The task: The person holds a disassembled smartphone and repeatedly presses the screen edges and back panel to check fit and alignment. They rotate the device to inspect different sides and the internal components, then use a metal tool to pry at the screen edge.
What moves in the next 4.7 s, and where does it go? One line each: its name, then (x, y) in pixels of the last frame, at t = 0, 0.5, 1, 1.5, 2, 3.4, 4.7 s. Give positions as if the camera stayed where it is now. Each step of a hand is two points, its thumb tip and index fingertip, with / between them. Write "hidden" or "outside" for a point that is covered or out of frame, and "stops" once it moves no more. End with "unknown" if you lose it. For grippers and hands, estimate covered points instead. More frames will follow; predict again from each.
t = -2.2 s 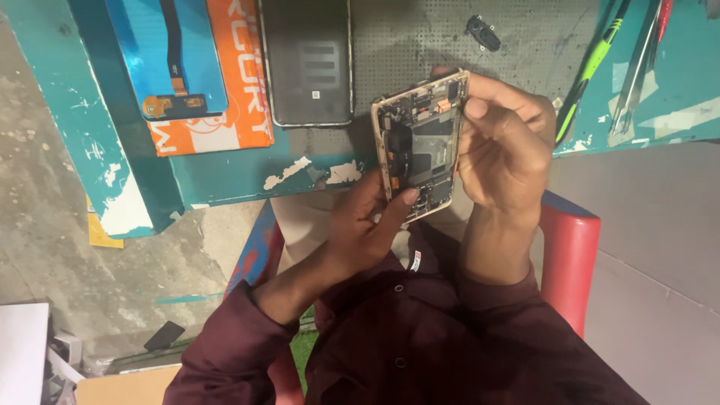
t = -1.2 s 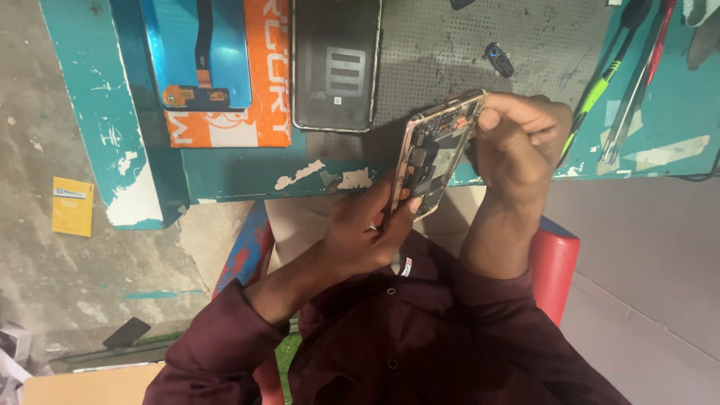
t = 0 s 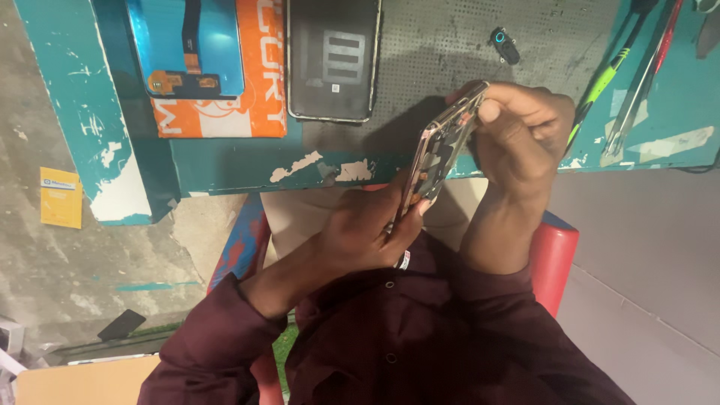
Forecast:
disassembled smartphone with gold frame: (442, 147) (441, 147) (427, 140) (359, 100) (457, 136) (456, 129) (453, 121)
left hand: (423, 208)/(420, 167) (425, 206)/(418, 164) (411, 194)/(416, 159) (384, 193)/(347, 140) (375, 181)/(384, 134) (370, 172)/(388, 137) (368, 169)/(377, 113)
right hand: (493, 109)/(466, 100) (484, 108)/(461, 101) (485, 110)/(465, 91) (428, 171)/(429, 121) (539, 81)/(540, 68) (528, 67)/(515, 70) (539, 66)/(533, 52)

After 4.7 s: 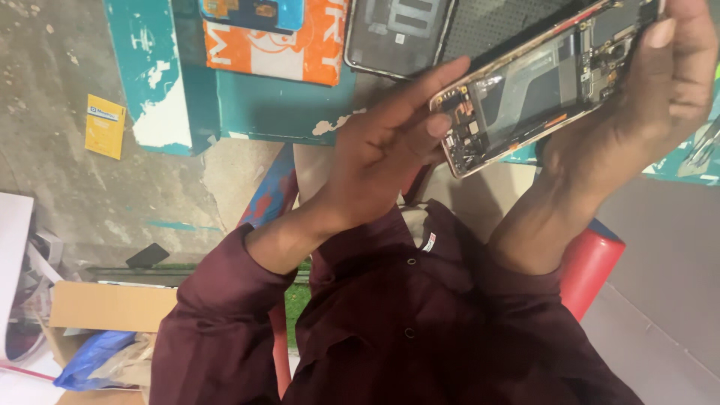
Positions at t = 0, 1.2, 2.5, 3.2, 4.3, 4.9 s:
disassembled smartphone with gold frame: (542, 85) (483, 145) (495, 160) (504, 172) (502, 180) (503, 179)
left hand: (438, 126)/(456, 64) (468, 170)/(490, 132) (456, 192)/(489, 134) (465, 202)/(490, 139) (469, 202)/(486, 147) (471, 204)/(492, 148)
right hand: (662, 33)/(655, 16) (569, 146)/(562, 85) (541, 134)/(535, 117) (550, 148)/(540, 125) (550, 159)/(536, 131) (549, 153)/(535, 134)

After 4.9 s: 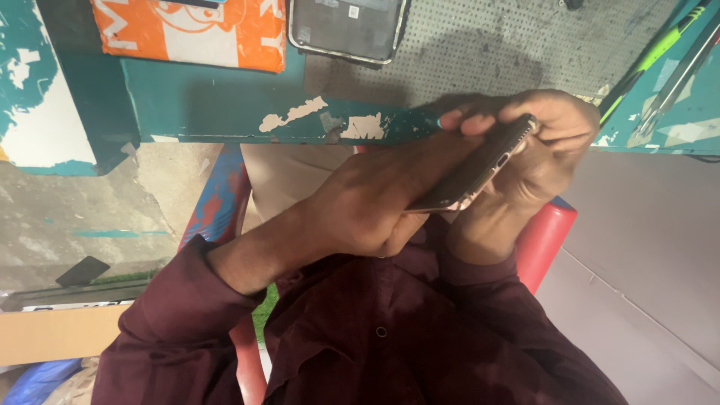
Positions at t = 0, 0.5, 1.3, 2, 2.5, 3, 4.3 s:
disassembled smartphone with gold frame: (477, 168) (473, 162) (475, 167) (479, 178) (481, 182) stops
right hand: (522, 136)/(507, 116) (519, 135)/(511, 103) (530, 137)/(515, 110) (530, 148)/(513, 122) (533, 149)/(518, 126) (533, 161)/(523, 131) (530, 154)/(522, 127)

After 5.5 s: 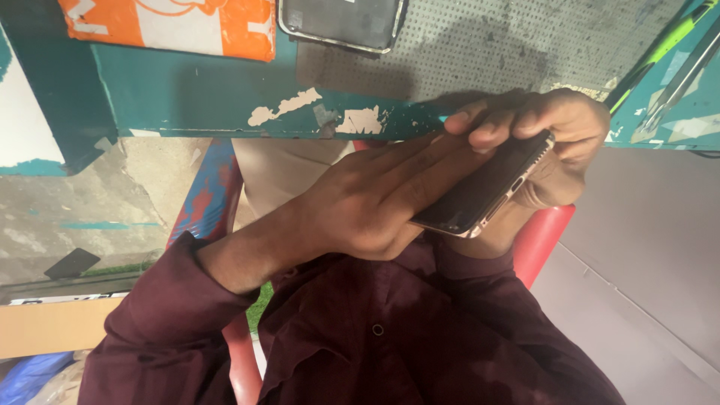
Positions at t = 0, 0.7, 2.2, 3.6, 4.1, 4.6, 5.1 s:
disassembled smartphone with gold frame: (485, 187) (484, 185) (478, 173) (480, 165) (466, 136) (460, 129) (468, 132)
left hand: (448, 200)/(471, 146) (444, 200)/(467, 144) (438, 195)/(462, 139) (438, 190)/(457, 134) (427, 176)/(446, 115) (429, 172)/(442, 111) (425, 180)/(446, 111)
right hand: (539, 145)/(525, 127) (541, 144)/(521, 122) (532, 143)/(520, 110) (534, 137)/(519, 108) (512, 114)/(514, 72) (481, 128)/(527, 101) (484, 122)/(534, 103)

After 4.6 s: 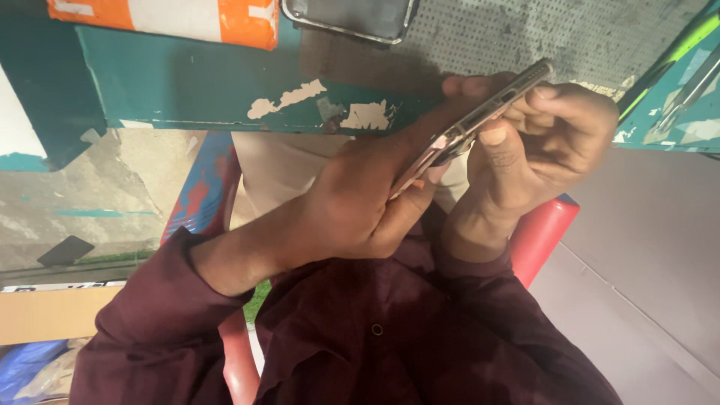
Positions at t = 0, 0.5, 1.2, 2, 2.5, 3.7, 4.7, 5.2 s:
disassembled smartphone with gold frame: (472, 126) (480, 130) (475, 126) (492, 153) (491, 158) (497, 179) (497, 187) (499, 197)
left hand: (438, 170)/(456, 107) (433, 178)/(460, 106) (432, 175)/(453, 110) (454, 194)/(465, 125) (453, 193)/(463, 128) (452, 205)/(467, 133) (453, 208)/(474, 144) (462, 211)/(476, 154)
right hand: (494, 126)/(544, 99) (498, 119)/(552, 101) (495, 130)/(554, 100) (496, 120)/(545, 106) (485, 129)/(546, 107) (488, 161)/(532, 121) (552, 153)/(514, 109) (542, 173)/(517, 136)

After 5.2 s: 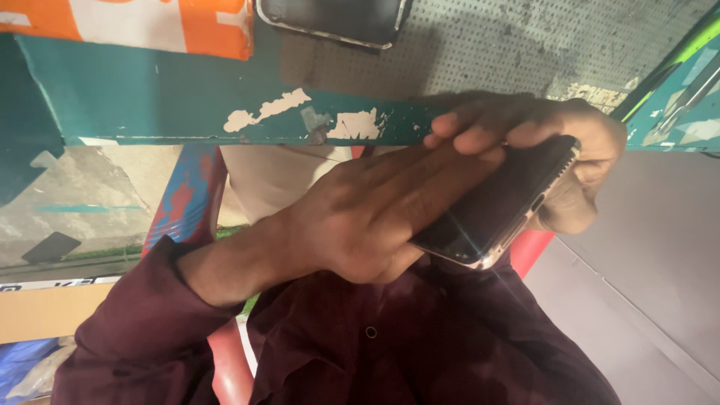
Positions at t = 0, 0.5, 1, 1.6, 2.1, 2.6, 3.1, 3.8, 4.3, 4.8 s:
disassembled smartphone with gold frame: (501, 202) (501, 204) (498, 206) (507, 169) (503, 159) (502, 163) (504, 164) (510, 173) (511, 174) (510, 180)
left hand: (461, 217)/(477, 157) (459, 220)/(475, 157) (461, 223)/(470, 158) (440, 210)/(452, 142) (441, 208)/(445, 149) (431, 212)/(436, 149) (429, 211)/(442, 145) (432, 212)/(440, 159) (433, 212)/(443, 152) (435, 223)/(444, 166)
right hand: (546, 175)/(522, 137) (535, 171)/(521, 140) (561, 183)/(518, 147) (570, 144)/(517, 115) (547, 132)/(513, 110) (546, 135)/(520, 111) (566, 129)/(520, 108) (553, 144)/(516, 114) (555, 153)/(515, 120) (547, 148)/(515, 122)

